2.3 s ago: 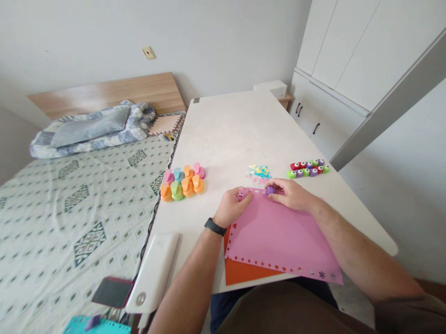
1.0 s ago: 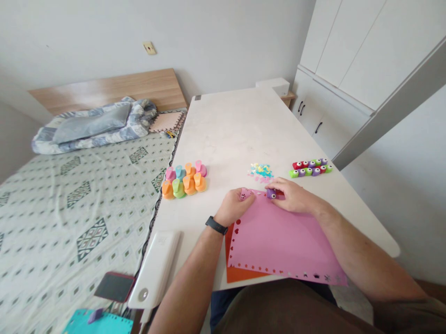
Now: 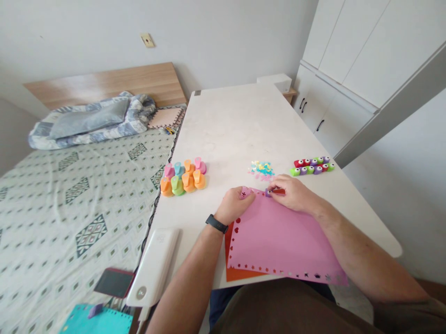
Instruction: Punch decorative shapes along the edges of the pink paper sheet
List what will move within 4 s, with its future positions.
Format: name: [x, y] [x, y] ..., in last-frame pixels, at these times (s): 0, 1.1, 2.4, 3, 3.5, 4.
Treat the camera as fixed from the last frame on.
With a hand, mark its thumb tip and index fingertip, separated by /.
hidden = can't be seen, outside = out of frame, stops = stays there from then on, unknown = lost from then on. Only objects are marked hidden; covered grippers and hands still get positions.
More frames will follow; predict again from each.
small purple craft punch: [268, 192] [270, 191] [271, 184] [274, 177] [277, 176] [278, 175]
right hand: [272, 193]/[269, 193] [272, 194]/[270, 193] [275, 186]/[273, 184] [277, 178]/[277, 175] [279, 174]/[280, 175] [282, 170]/[282, 173]

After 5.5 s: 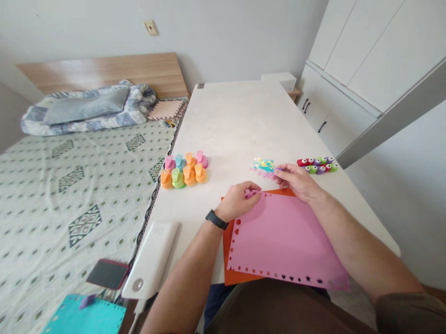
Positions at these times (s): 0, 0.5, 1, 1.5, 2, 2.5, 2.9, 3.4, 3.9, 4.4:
small purple craft punch: [277, 172] [281, 171] [282, 171] [281, 171] [282, 170] [282, 172] [283, 171] [281, 171] [272, 181] [267, 186]
left hand: [260, 195]/[261, 192] [260, 195]/[261, 192] [259, 195]/[261, 192] [259, 195]/[261, 192] [260, 195]/[261, 193] [260, 195]/[262, 192] [260, 195]/[262, 192] [260, 194]/[261, 192] [267, 194]/[265, 178] [268, 193]/[267, 184]
right hand: [275, 173]/[276, 171] [279, 166]/[281, 169] [281, 166]/[285, 172] [280, 165]/[283, 173] [281, 164]/[284, 173] [279, 166]/[284, 173] [281, 164]/[284, 174] [280, 168]/[280, 171] [271, 181]/[270, 181] [270, 182]/[263, 187]

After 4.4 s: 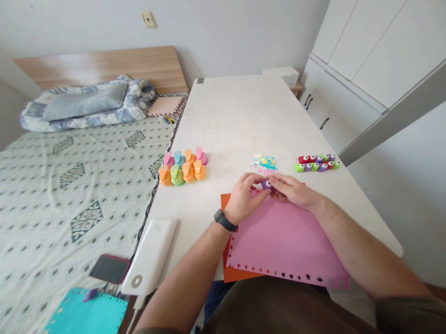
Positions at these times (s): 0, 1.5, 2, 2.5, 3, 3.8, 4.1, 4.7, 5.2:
small purple craft punch: [267, 184] [265, 183] [265, 183] [265, 182] [263, 182] [270, 185] [273, 188] stops
left hand: [268, 191]/[267, 181] [268, 189]/[264, 181] [269, 189]/[266, 183] [269, 188]/[265, 180] [267, 187]/[263, 179] [270, 192]/[268, 182] [274, 196]/[272, 184] [274, 197]/[273, 185] [275, 198]/[274, 188]
right hand: [270, 180]/[263, 184] [271, 182]/[269, 182] [271, 183]/[270, 182] [271, 182]/[270, 180] [269, 183]/[264, 182] [274, 178]/[271, 191] [274, 182]/[274, 196] [270, 184]/[272, 194] [269, 186]/[276, 199]

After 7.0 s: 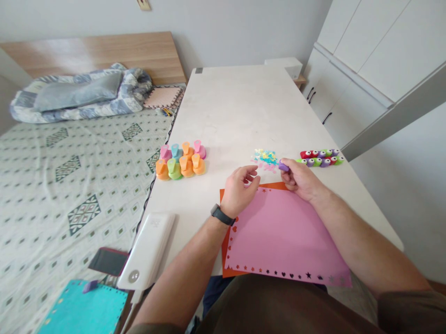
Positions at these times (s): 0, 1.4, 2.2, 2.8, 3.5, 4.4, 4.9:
small purple craft punch: [284, 167] [289, 159] [282, 162] [283, 163] [281, 174] [173, 174] [162, 182]
left hand: [258, 178]/[259, 168] [260, 180]/[261, 171] [267, 184]/[270, 172] [275, 181]/[279, 164] [285, 179]/[285, 163] [183, 175]/[171, 171] [170, 180]/[162, 181]
right hand: [282, 160]/[285, 171] [293, 155]/[289, 168] [285, 155]/[277, 167] [286, 155]/[279, 168] [280, 165]/[281, 183] [311, 147]/[274, 170] [309, 148]/[275, 170]

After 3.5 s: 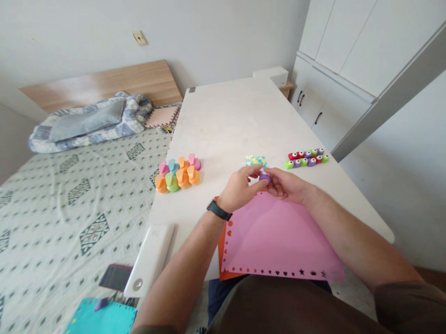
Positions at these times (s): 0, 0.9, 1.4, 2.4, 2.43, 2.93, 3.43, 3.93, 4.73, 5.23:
small purple craft punch: [264, 177] [169, 187] [161, 195] [159, 195] [159, 195] [160, 194] hidden hidden hidden hidden
left hand: [267, 182]/[267, 167] [177, 187]/[167, 184] [168, 193]/[160, 194] [168, 195]/[158, 196] [168, 195]/[158, 195] [170, 192]/[159, 192] [172, 175]/[149, 178] [189, 167]/[162, 166] [196, 167]/[167, 165] [196, 169]/[166, 164]
right hand: [263, 169]/[266, 186] [286, 151]/[257, 175] [285, 152]/[259, 175] [286, 151]/[258, 175] [287, 151]/[258, 175] [287, 151]/[259, 175] [288, 151]/[258, 173] [297, 150]/[255, 169] stops

